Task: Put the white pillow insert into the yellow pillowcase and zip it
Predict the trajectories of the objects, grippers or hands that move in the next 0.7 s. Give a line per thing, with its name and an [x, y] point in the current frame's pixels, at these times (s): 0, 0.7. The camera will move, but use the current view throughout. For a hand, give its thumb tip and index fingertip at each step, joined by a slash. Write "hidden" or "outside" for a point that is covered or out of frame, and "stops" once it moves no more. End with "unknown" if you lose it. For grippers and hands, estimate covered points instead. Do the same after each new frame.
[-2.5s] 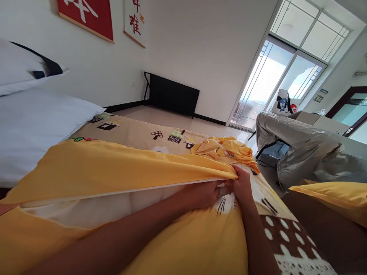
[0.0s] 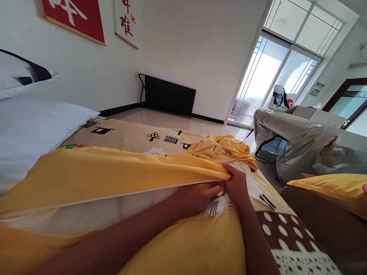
left hand: [217, 194]/[219, 194] [212, 183]/[216, 174]

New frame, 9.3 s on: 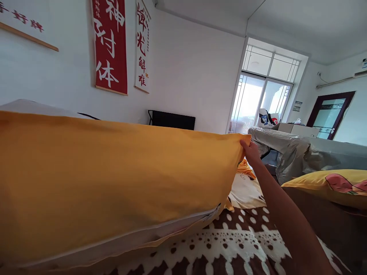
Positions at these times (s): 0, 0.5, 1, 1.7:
yellow pillowcase: [120, 180] [120, 181] [148, 181] [188, 167]
white pillow insert: [123, 244] [126, 240] [152, 233] hidden
right hand: [242, 139]/[241, 142] [234, 140]/[233, 143] [241, 138]/[237, 144] [248, 165]/[242, 167]

